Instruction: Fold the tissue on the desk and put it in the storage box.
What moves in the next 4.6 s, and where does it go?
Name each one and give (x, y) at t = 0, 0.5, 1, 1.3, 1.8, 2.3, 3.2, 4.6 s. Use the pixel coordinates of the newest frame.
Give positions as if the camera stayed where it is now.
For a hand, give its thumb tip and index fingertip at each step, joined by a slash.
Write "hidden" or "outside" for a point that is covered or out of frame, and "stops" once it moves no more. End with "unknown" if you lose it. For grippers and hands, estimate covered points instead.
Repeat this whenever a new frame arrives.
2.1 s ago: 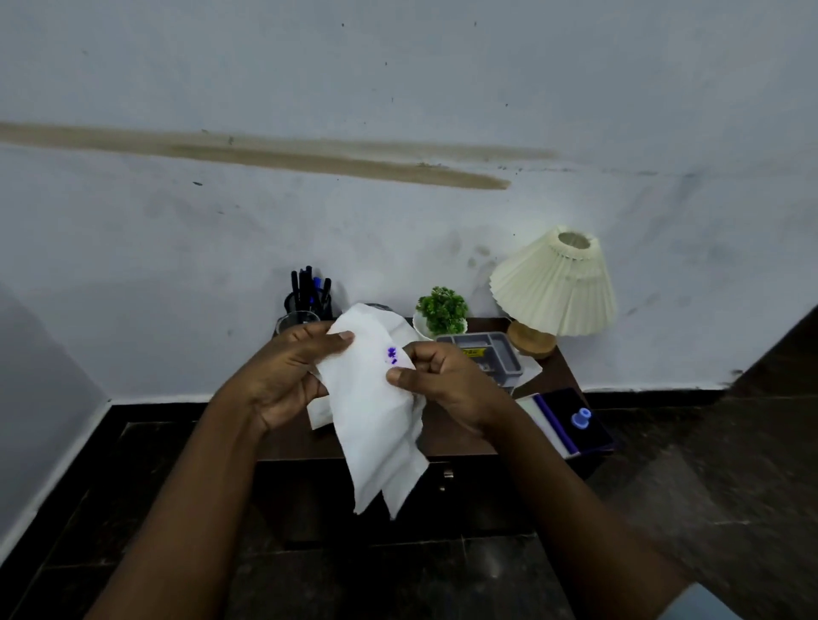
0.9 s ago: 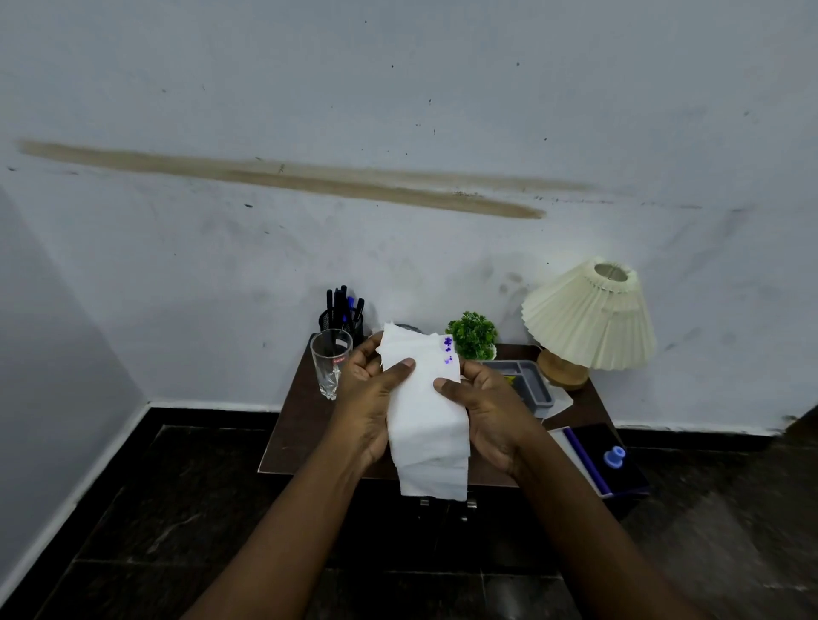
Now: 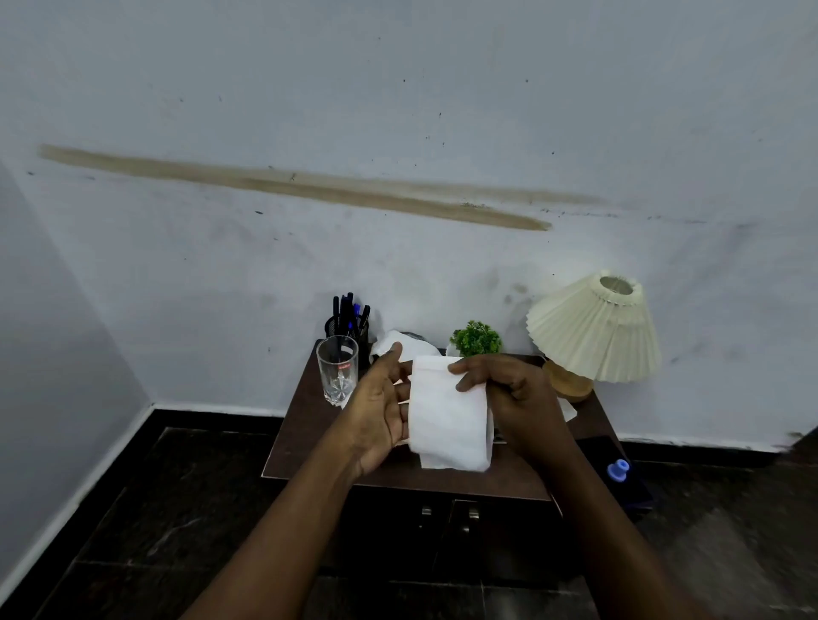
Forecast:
white tissue with purple ink marks: (450, 412) (434, 398) (442, 394) (443, 408) (437, 394) (447, 403) (527, 378) (517, 386)
small white tissue piece: (566, 409) (566, 409) (566, 409) (566, 409) (566, 409) (566, 409) hidden (537, 401)
left hand: (405, 348)/(431, 365) (413, 377)/(421, 364) (415, 391)/(414, 361) (401, 361)/(415, 363) (420, 382)/(416, 362) (432, 384)/(430, 385) (470, 405)/(455, 381) (451, 420)/(447, 410)
right hand: (487, 381)/(464, 386) (468, 365)/(443, 369) (458, 389)/(453, 362) (473, 394)/(462, 398) (460, 377)/(442, 374) (473, 397)/(459, 391) (538, 374)/(540, 375) (566, 403)/(560, 401)

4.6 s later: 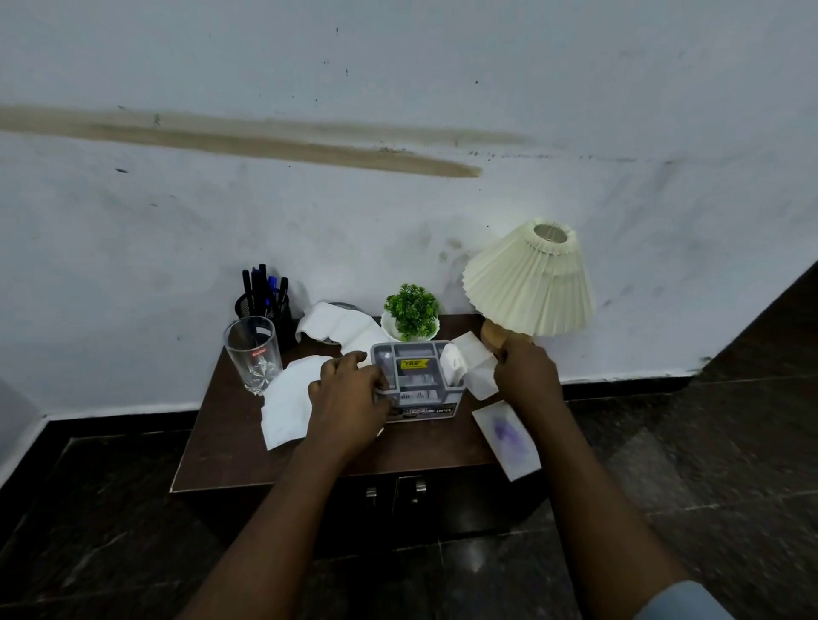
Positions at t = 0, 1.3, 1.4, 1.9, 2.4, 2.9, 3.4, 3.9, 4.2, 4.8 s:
small white tissue piece: (478, 364) (374, 364) (361, 367) (256, 389) (221, 367) (215, 353) hidden hidden hidden hidden
long white tissue strip: (343, 327) (343, 327) (343, 327) (343, 327) (313, 326) (300, 327) (348, 359) (323, 421) (337, 424) (342, 412)
left hand: (389, 397)/(384, 386) (372, 368)/(373, 353) (355, 369)/(350, 351) (253, 377)/(237, 370) (253, 362)/(238, 349) (243, 359)/(244, 345) (324, 401)/(344, 378) (338, 359)/(326, 329) (329, 350)/(314, 332) (331, 346)/(343, 343)
right hand: (507, 362)/(501, 361) (414, 338)/(403, 336) (400, 331)/(388, 333) (355, 385)/(354, 388) (357, 337)/(355, 338) (328, 337)/(334, 340) (388, 337)/(379, 341) (370, 364)/(354, 361) (354, 349)/(338, 352) (353, 371)/(369, 372)

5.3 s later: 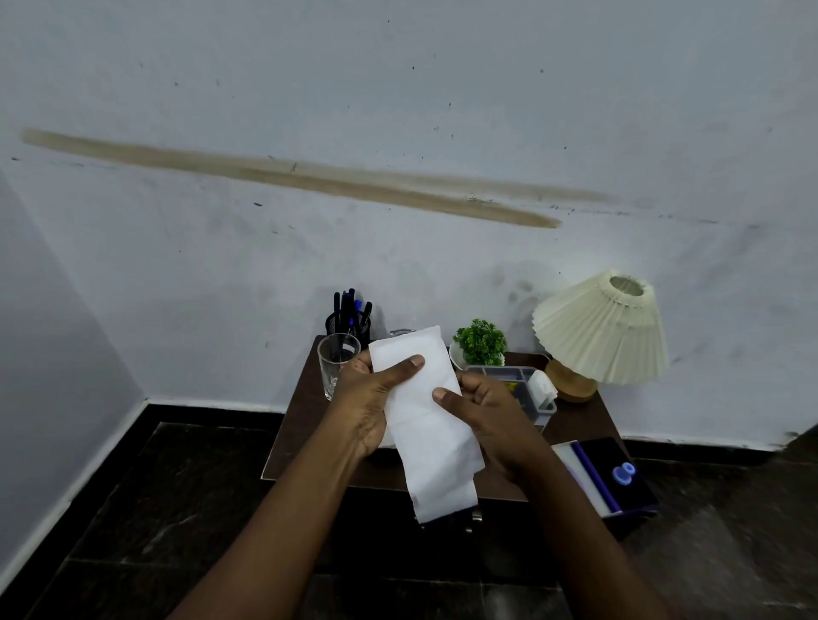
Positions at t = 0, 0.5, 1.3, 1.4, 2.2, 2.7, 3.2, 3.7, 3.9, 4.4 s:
long white tissue strip: (428, 422) (437, 413) (441, 400) (442, 400) (429, 398) (429, 392) (439, 399) (438, 390) (433, 390) (438, 397)
left hand: (424, 362)/(414, 345) (431, 371)/(431, 370) (408, 368)/(419, 351) (405, 343)/(408, 326) (409, 363)/(412, 352) (409, 387)/(408, 362) (406, 373)/(408, 350) (423, 383)/(428, 371) (416, 379)/(419, 360) (409, 362)/(418, 372)
right hand: (436, 386)/(427, 378) (453, 358)/(445, 348) (473, 372)/(455, 364) (472, 376)/(458, 379) (430, 374)/(423, 361) (442, 380)/(441, 360) (453, 383)/(442, 370) (471, 365)/(460, 344) (452, 368)/(428, 368) (464, 388)/(448, 378)

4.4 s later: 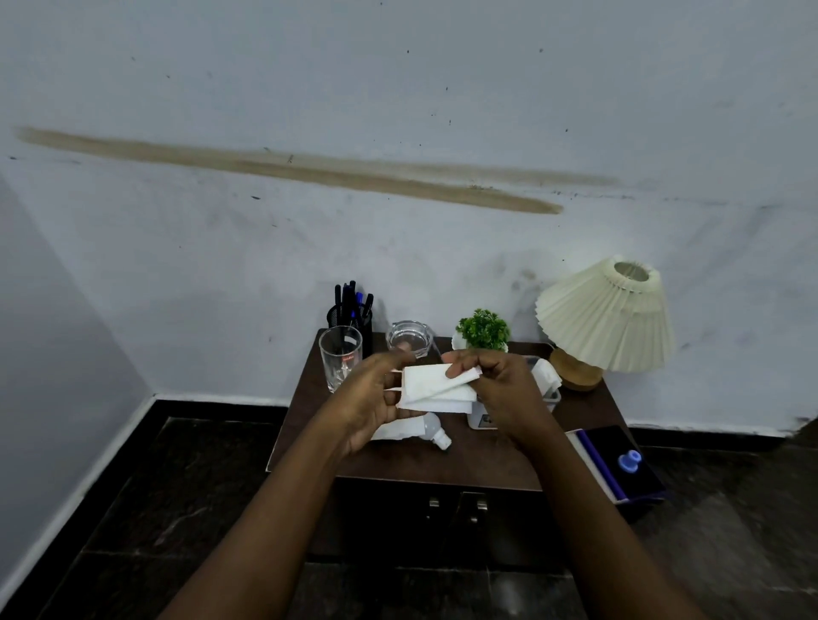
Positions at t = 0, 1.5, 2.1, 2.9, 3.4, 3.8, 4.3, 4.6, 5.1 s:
long white tissue strip: (437, 387) (510, 352) (498, 360) (496, 356) (492, 348) (499, 344) (501, 356) (499, 367) (499, 368)
left hand: (410, 353)/(420, 363) (466, 402)/(474, 396) (467, 406)/(472, 396) (486, 373)/(475, 341) (491, 371)/(484, 335) (491, 364)/(484, 331) (493, 369)/(489, 347) (486, 364)/(488, 346) (461, 355)/(459, 341)
right hand: (466, 378)/(449, 368) (535, 347)/(527, 351) (519, 348)/(509, 349) (507, 356)/(496, 346) (507, 354)/(505, 344) (503, 365)/(506, 344) (511, 367)/(515, 358) (508, 361)/(510, 356) (498, 350)/(500, 342)

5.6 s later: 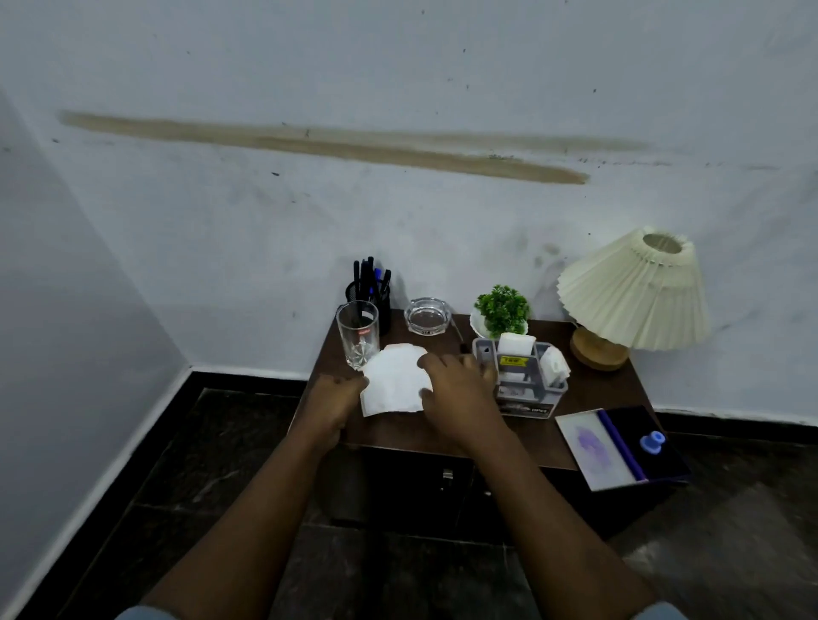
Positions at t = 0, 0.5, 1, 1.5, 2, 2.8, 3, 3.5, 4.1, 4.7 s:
wide white tissue sheet: (395, 380) (401, 360) (423, 356) (484, 313) (453, 327) (443, 363) (444, 369) (449, 371) (438, 346) (445, 343)
left hand: (368, 377)/(362, 385) (401, 353)/(377, 335) (408, 334)/(384, 315) (418, 378)/(404, 346) (449, 342)/(436, 308) (428, 328)/(422, 317) (432, 332)/(429, 322) (419, 332)/(418, 325) (409, 318)/(399, 301) (404, 309)/(404, 317)
right hand: (425, 390)/(421, 361) (408, 375)/(396, 350) (436, 336)/(422, 332) (527, 291)/(508, 281) (500, 281)/(472, 276) (462, 323)/(457, 328) (462, 318)/(449, 333) (478, 323)/(460, 329) (485, 316)/(474, 304) (484, 305)/(483, 310)

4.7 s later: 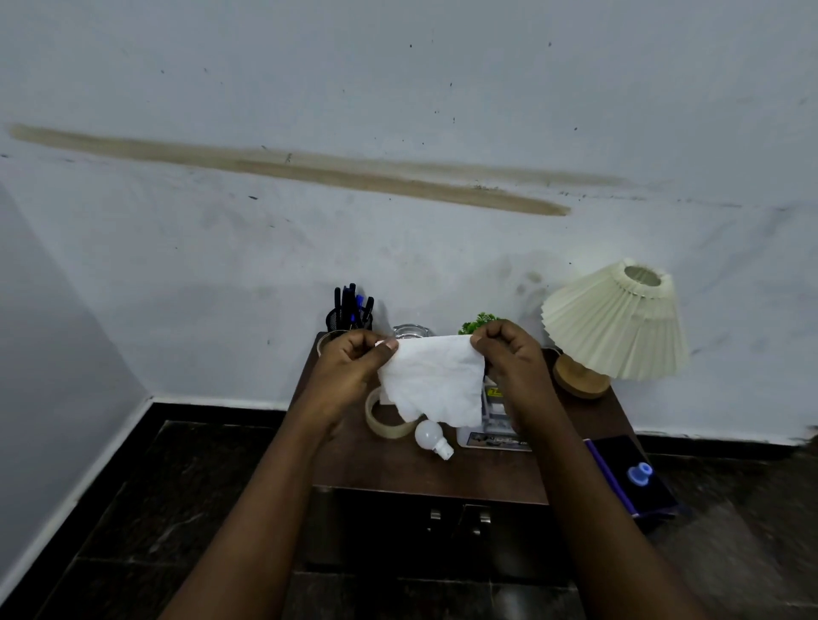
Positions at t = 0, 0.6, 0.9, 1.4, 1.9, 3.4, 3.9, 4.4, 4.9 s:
wide white tissue sheet: (435, 378) (432, 366) (425, 356) (431, 368) (437, 369) (513, 369) (504, 352) (499, 368) (504, 362)
left hand: (392, 343)/(393, 352) (414, 377)/(397, 349) (396, 368)/(399, 357) (378, 345)/(405, 354) (408, 383)/(410, 348) (502, 395)/(498, 352) (502, 395)/(490, 364) (490, 383)/(489, 356) (490, 360)/(491, 346)
right hand: (474, 339)/(474, 344) (459, 346)/(456, 352) (462, 366)/(460, 350) (480, 361)/(474, 363) (460, 364)/(461, 348) (512, 364)/(510, 360) (522, 386)/(515, 368) (522, 397)/(524, 393) (506, 353)/(500, 342)

